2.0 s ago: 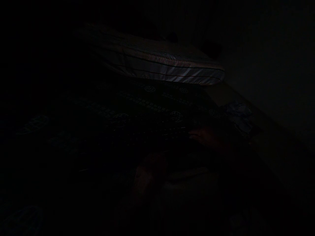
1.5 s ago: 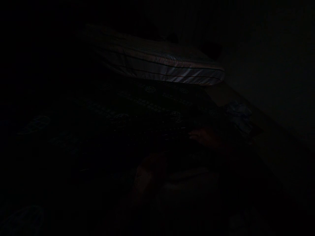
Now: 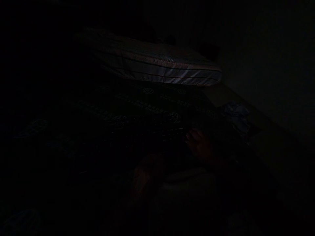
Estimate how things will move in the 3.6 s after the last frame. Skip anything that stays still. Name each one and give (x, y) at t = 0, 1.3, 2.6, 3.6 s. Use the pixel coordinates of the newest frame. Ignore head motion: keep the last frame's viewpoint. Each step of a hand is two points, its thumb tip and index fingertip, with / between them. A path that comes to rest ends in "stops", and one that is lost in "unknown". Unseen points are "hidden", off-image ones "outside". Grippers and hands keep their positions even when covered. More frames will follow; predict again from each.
right hand: (187, 142)/(186, 136) (189, 141)/(187, 135) (185, 143)/(186, 136) (198, 135)/(195, 132)

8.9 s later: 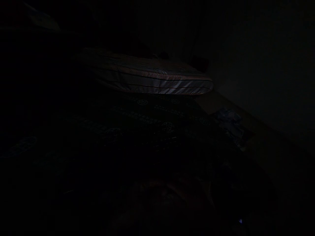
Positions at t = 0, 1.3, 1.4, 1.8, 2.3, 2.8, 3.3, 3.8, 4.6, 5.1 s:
left hand: (161, 184)/(163, 177) (170, 192)/(172, 187) (170, 194)/(173, 188) (171, 199)/(174, 191) stops
right hand: (167, 205)/(162, 196) (190, 150)/(185, 149) (190, 146)/(186, 145) (189, 145)/(185, 145) (188, 145)/(184, 145) (189, 145)/(185, 146) (189, 145)/(186, 145) (189, 145)/(185, 145) (190, 145)/(187, 145) (190, 145)/(188, 144)

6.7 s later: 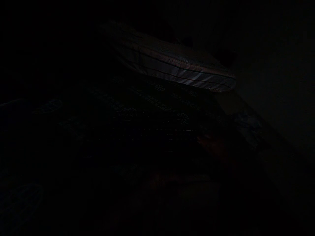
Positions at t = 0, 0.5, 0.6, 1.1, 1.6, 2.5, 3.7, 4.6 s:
left hand: (180, 190)/(183, 180) (181, 189)/(183, 180) (181, 188)/(183, 180) (181, 189)/(183, 180) (181, 188)/(183, 180) (180, 188)/(183, 180) (178, 181)/(180, 174) (180, 185)/(182, 176)
right hand: (200, 143)/(196, 139) (198, 145)/(196, 139) (198, 145)/(196, 139) (197, 145)/(196, 139) (197, 144)/(196, 139) (197, 145)/(197, 140) (214, 149)/(210, 143) (197, 146)/(197, 140)

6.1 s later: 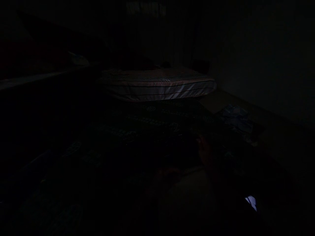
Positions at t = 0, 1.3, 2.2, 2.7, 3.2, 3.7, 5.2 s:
left hand: (180, 172)/(181, 169) (180, 172)/(180, 167) (185, 173)/(184, 168) (190, 167)/(188, 162) unknown

